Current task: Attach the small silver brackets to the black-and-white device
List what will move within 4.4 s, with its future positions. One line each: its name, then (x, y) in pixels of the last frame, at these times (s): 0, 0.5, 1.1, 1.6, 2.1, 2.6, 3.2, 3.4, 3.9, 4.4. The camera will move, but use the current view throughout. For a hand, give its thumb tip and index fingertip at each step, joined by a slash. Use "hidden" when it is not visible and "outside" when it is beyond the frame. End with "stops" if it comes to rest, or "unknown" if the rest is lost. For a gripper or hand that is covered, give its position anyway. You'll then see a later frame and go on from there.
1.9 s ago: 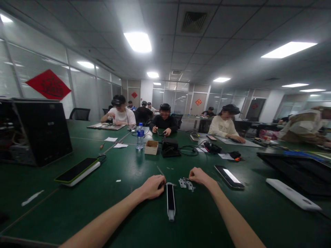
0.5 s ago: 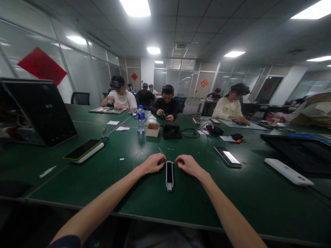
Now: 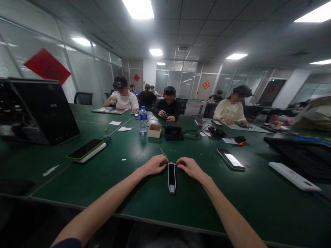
right hand: (179, 166)/(176, 165) (177, 166)/(174, 163) (176, 166)/(172, 164) (194, 157)/(191, 158) (190, 160)/(188, 160) (189, 159)/(187, 159) (180, 166)/(177, 166) stops

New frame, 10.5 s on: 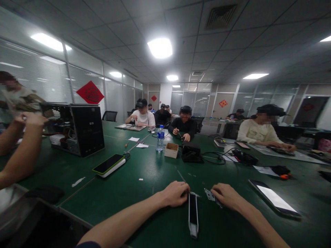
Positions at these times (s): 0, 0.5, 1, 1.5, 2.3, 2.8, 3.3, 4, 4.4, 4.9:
left hand: (187, 196)/(190, 194) (187, 196)/(189, 194) (187, 195)/(190, 193) (187, 194)/(190, 193) (188, 195)/(190, 192) (190, 192)/(191, 190) (192, 190)/(193, 188) (184, 194)/(186, 191) (186, 194)/(187, 191) (189, 195)/(189, 192)
right hand: (211, 189)/(211, 194) (216, 191)/(214, 193) (218, 192)/(215, 193) (217, 191)/(216, 194) (216, 184)/(216, 187) (196, 190)/(194, 196) (193, 186)/(191, 190) (206, 198)/(205, 198) (203, 198)/(203, 200) (201, 198)/(201, 196)

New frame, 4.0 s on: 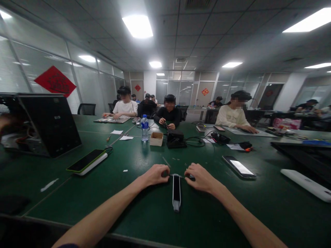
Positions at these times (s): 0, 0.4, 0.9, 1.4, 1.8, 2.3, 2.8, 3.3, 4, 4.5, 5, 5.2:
right hand: (187, 178)/(186, 178) (184, 179)/(184, 180) (182, 179)/(182, 177) (182, 178)/(181, 177) (182, 179)/(181, 177) (182, 179)/(181, 177) (181, 178)/(181, 177) (181, 179)/(181, 177) (242, 163)/(240, 160) (250, 163)/(243, 162) (252, 165)/(246, 167) (253, 165)/(247, 168)

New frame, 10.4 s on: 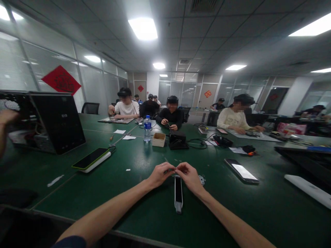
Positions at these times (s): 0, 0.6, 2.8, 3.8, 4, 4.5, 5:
small silver brackets: (201, 180) (201, 180) (201, 180) (201, 180) (201, 180) (196, 176) (197, 160)
left hand: (174, 172)/(175, 170) (169, 177)/(171, 175) (174, 179)/(174, 177) stops
right hand: (175, 169)/(177, 169) (191, 179)/(190, 180) unknown

